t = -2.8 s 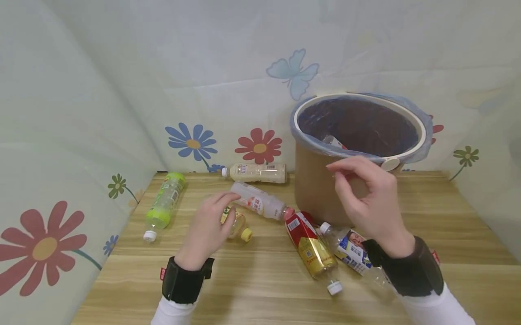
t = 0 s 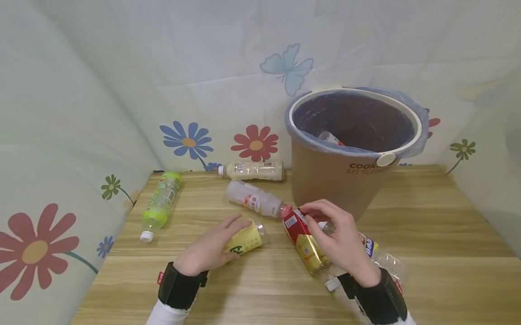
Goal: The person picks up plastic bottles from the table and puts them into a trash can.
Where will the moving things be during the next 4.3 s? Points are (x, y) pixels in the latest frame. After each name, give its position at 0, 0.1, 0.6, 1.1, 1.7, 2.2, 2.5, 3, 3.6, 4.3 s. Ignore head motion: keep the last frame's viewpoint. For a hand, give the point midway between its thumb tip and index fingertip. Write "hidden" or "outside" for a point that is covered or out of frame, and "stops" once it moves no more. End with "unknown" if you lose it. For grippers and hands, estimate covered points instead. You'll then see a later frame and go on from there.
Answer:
yellow-label bottle with yellow cap: (239, 242) (239, 242) (240, 242) (244, 233) (267, 201) (279, 205) (283, 207) (292, 211) (297, 213) (305, 205)
left hand: (249, 237) (249, 236) (249, 236) (252, 224) (269, 195) (276, 195) (274, 194) (275, 199) (280, 207) (267, 200)
right hand: (306, 213) (306, 213) (302, 215) (304, 214) (304, 209) (300, 207) (300, 206) (302, 205) (301, 207) (308, 200)

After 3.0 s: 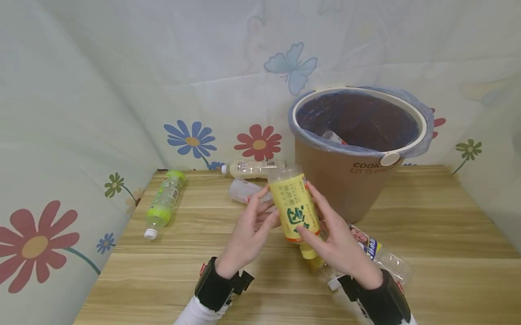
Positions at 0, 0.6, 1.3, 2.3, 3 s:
yellow-label bottle with yellow cap: (295, 210) (300, 213) (308, 204) (356, 93) (365, 141)
right hand: (305, 204) (304, 207) (311, 199) (358, 90) unknown

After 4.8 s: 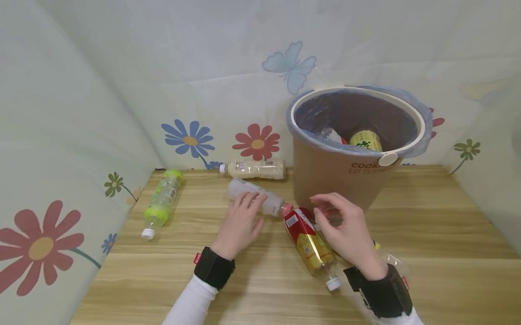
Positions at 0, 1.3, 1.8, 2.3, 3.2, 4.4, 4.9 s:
white bottle with pink cap: (256, 196) (250, 207) (246, 216) (248, 223) (249, 216) (276, 207) (288, 213)
left hand: (268, 205) (256, 203) (250, 212) (252, 218) (254, 214) (277, 199) (285, 204)
right hand: (315, 206) (314, 208) (313, 209) (313, 209) (311, 210) (296, 208) (297, 207)

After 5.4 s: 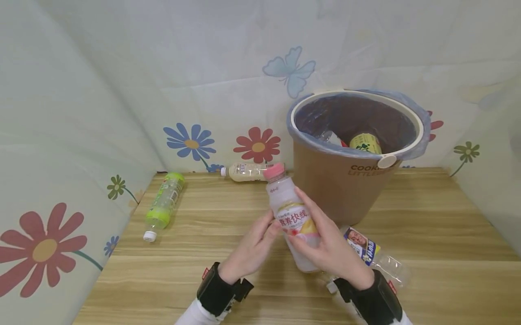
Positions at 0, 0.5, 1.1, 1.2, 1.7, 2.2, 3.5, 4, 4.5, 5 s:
white bottle with pink cap: (294, 218) (291, 222) (294, 219) (295, 218) (305, 183) (334, 111) (338, 133) stops
left hand: (288, 213) (281, 212) (275, 207) (273, 204) (279, 202) (290, 206) (287, 206) (285, 209) (295, 220) (309, 228)
right hand: (296, 212) (295, 215) (299, 210) (300, 209) (309, 177) (335, 107) (341, 128) (332, 177) (326, 203) (328, 201)

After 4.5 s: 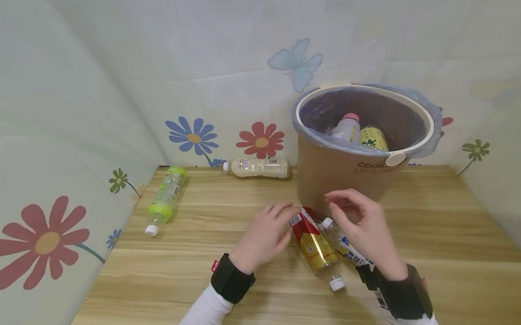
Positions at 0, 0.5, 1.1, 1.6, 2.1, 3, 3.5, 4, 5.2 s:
red and gold bottle: (315, 246) (316, 247) (317, 249) (289, 252) (283, 254) (280, 242) (276, 213) (283, 191) (303, 197)
left hand: (299, 218) (312, 226) (309, 236) (283, 242) (281, 246) (276, 240) (269, 217) (283, 199) (298, 204)

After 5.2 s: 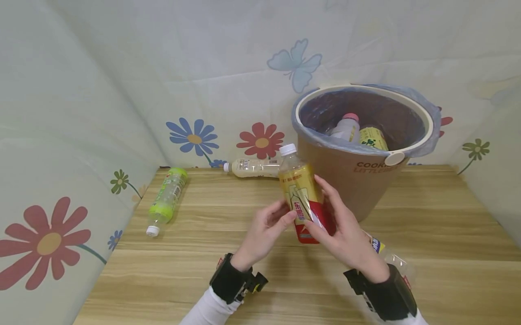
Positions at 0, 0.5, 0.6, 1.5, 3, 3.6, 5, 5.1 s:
red and gold bottle: (303, 197) (309, 195) (312, 193) (378, 95) (369, 111) stops
left hand: (298, 204) (293, 200) (292, 199) (292, 199) (291, 204) (295, 214) (299, 231) (299, 232)
right hand: (312, 200) (317, 197) (320, 195) (390, 100) (388, 124) (367, 184) (358, 244) (359, 246)

